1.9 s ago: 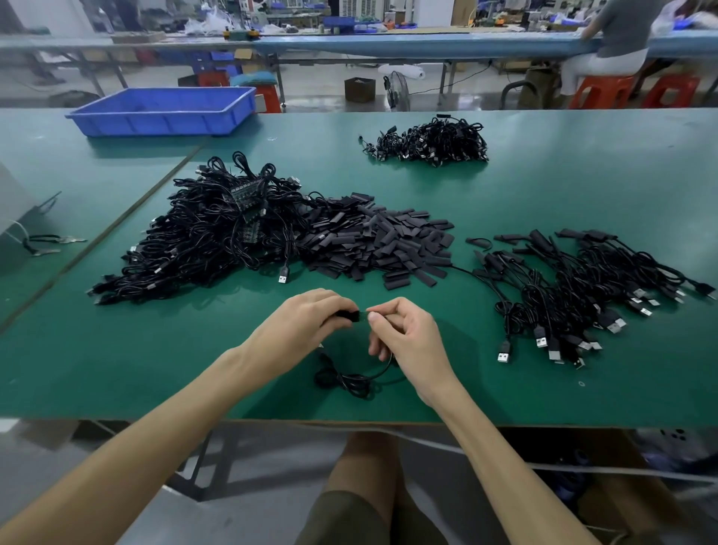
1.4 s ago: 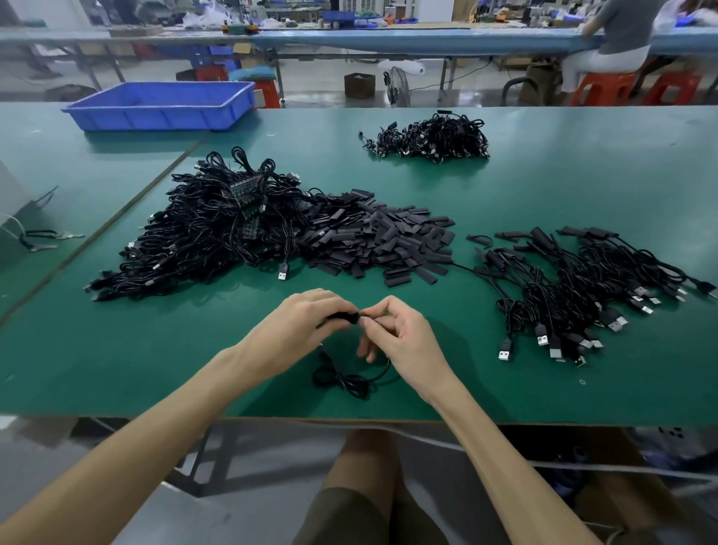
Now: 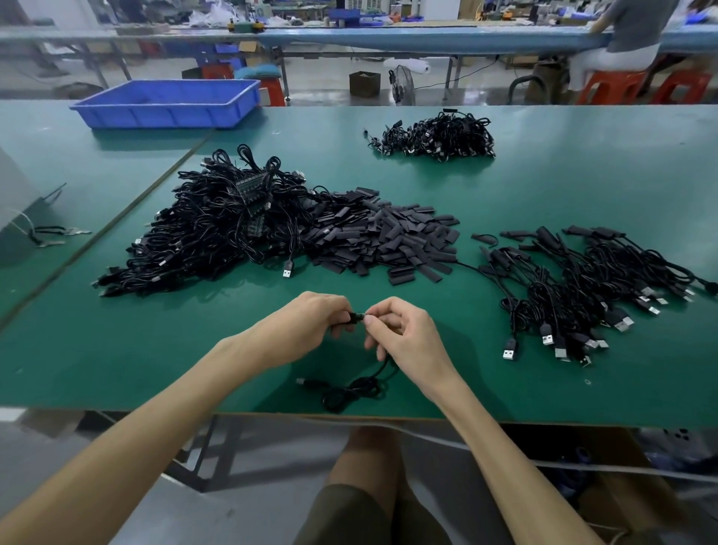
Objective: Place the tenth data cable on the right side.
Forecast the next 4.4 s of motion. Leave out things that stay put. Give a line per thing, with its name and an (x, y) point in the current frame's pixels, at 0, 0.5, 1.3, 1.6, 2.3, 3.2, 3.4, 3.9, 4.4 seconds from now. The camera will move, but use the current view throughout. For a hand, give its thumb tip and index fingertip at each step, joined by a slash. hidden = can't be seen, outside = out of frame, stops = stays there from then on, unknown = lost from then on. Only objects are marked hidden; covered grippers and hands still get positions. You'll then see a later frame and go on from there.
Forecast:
coiled black USB cable: (359, 389) (384, 396) (384, 400) (384, 402) (385, 402) (384, 399) (384, 401) (384, 408) (386, 409)
left hand: (341, 313)/(338, 328) (347, 313)/(353, 324) (345, 328)/(358, 321) (345, 330)/(357, 317) (355, 329)/(364, 317) (355, 331)/(364, 315) (356, 332)/(369, 318) (353, 328)/(363, 314) (357, 333)/(362, 314)

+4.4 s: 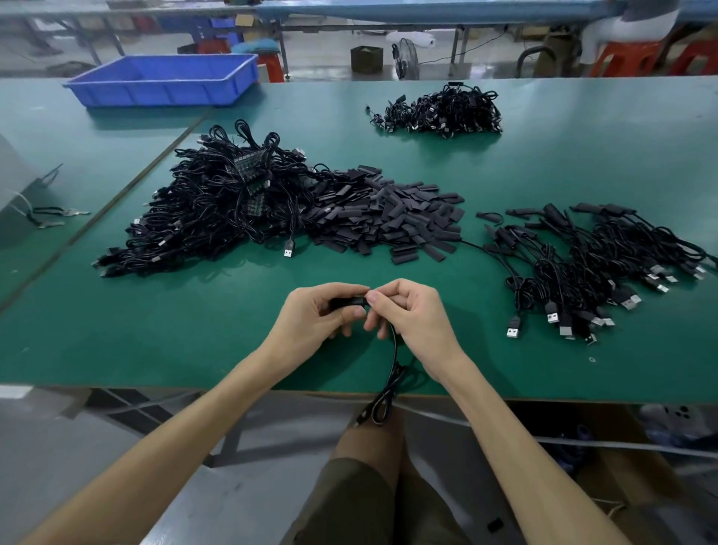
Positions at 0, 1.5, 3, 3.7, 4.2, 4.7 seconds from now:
coiled black USB cable: (389, 385) (393, 382) (514, 285) (526, 296) (530, 299) (533, 296)
black protective sleeve: (349, 302) (358, 295) hidden hidden (490, 241) (492, 240)
left hand: (360, 311)/(366, 292) (341, 295)/(354, 288) (510, 259)/(508, 257) (507, 282)/(505, 289) (515, 284)/(511, 292) (434, 238)/(446, 241)
right hand: (371, 294)/(371, 304) (380, 288)/(379, 298) (405, 294)/(396, 280) unknown

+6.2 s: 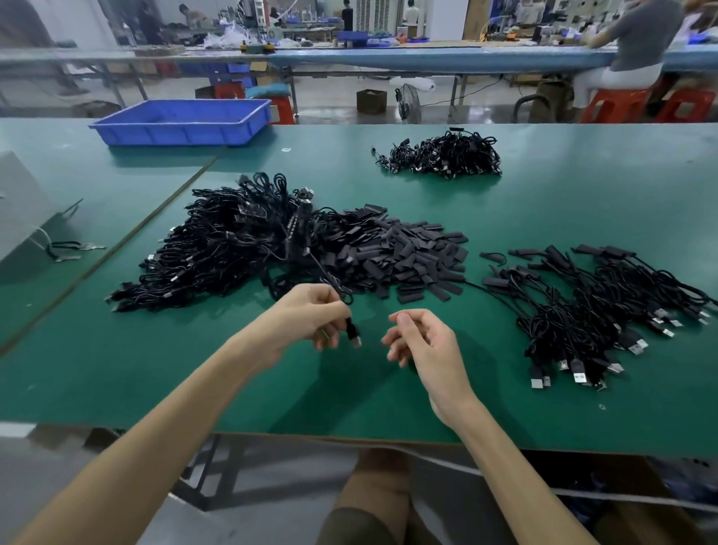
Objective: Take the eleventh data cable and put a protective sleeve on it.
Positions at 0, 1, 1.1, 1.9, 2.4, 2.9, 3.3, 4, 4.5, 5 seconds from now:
circuit board strip with black USB cables: (294, 238) (279, 232) (278, 219) (320, 202) (355, 305) (347, 327) (349, 329) (358, 340) (360, 342) (359, 350)
left hand: (346, 313)/(340, 316) (261, 226)/(255, 239) (253, 206)/(249, 222) (280, 150)/(281, 161) (321, 255)/(316, 265) (335, 284)/(322, 295) (379, 283)/(346, 298) (354, 291)/(364, 295) (377, 295)/(388, 291) (354, 317)/(368, 325)
right hand: (402, 318)/(392, 324) (396, 324)/(387, 323) (396, 324)/(387, 323) (399, 314)/(392, 321) (412, 310)/(391, 309) (395, 330)/(378, 308) (393, 331)/(377, 307) (399, 330)/(400, 283) (404, 339)/(402, 283) (402, 340)/(399, 286)

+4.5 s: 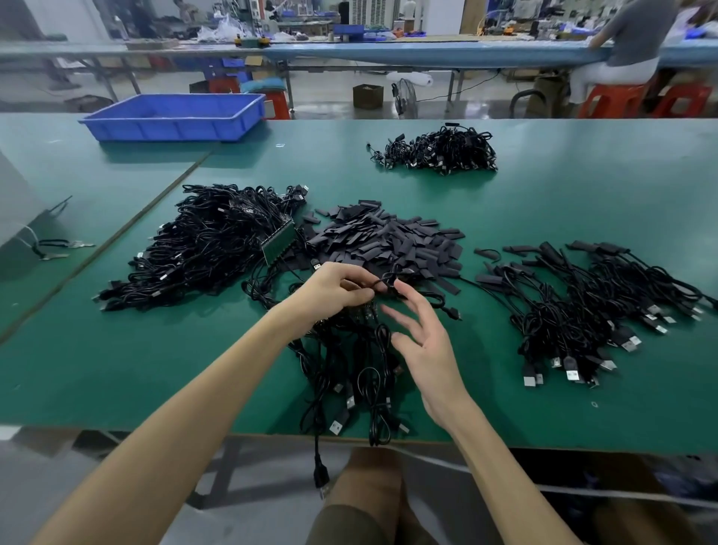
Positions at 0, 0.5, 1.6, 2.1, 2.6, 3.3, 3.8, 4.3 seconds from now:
circuit board strip with black USB cables: (350, 343) (349, 351) (338, 346) (335, 346) (335, 346) (363, 372) (366, 377) (366, 378)
left hand: (369, 294)/(380, 290) (345, 316)/(360, 324) (347, 286)/(346, 284) (350, 285)/(351, 287) (349, 286)/(353, 285) (385, 319)/(387, 310) stops
right hand: (396, 339)/(394, 282) (395, 340)/(391, 285) (381, 363)/(337, 369) (368, 343)/(339, 339) (376, 354)/(369, 387) (393, 316)/(393, 317) (398, 317)/(400, 324) (399, 318)/(400, 324)

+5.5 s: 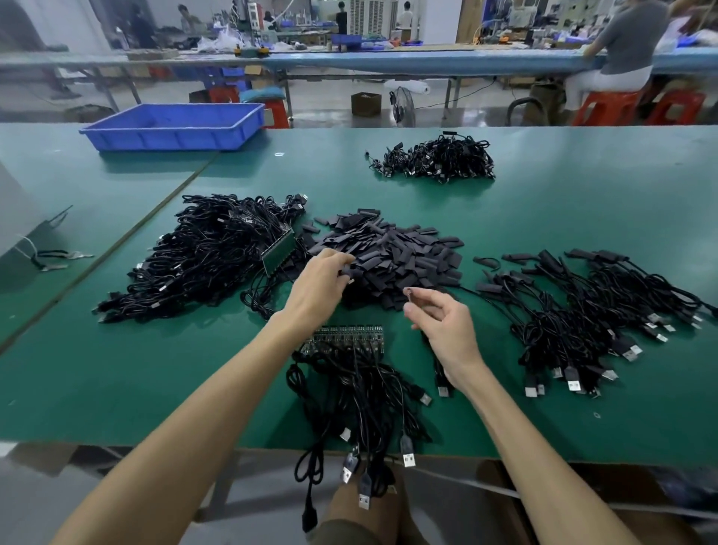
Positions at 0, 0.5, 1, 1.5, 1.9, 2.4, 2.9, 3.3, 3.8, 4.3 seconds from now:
black protective sleeve: (346, 272) (372, 281) (384, 301) (385, 304) (392, 311) stops
left hand: (345, 276)/(351, 258) (371, 280)/(372, 266) (380, 303)/(383, 289) (380, 307)/(382, 293) (383, 318)/(392, 303) (386, 315)/(389, 304) (386, 319)/(395, 303) (389, 314)/(393, 300) (388, 317)/(388, 316) (369, 314)/(393, 307)
right hand: (406, 307)/(407, 290) (406, 306)/(404, 300) (408, 303)/(404, 300) (402, 308)/(400, 303) (399, 310)/(397, 307) (409, 310)/(400, 299) (402, 311)/(405, 305) (404, 308)/(403, 307) stops

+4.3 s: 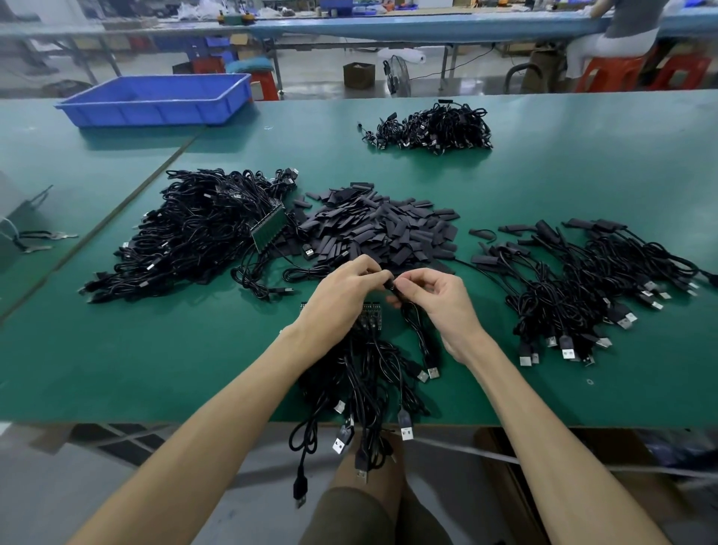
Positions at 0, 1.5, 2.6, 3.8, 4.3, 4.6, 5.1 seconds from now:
left hand: (364, 287)/(389, 279) (382, 283)/(394, 268) (379, 276)/(377, 276) (378, 280)/(380, 269) (379, 285)/(381, 275) (378, 278)/(373, 267) (376, 278)/(367, 272)
right hand: (398, 282)/(395, 282) (396, 289)/(401, 283) (394, 295)/(401, 287) (394, 290)/(399, 280) (394, 296)/(400, 287) stops

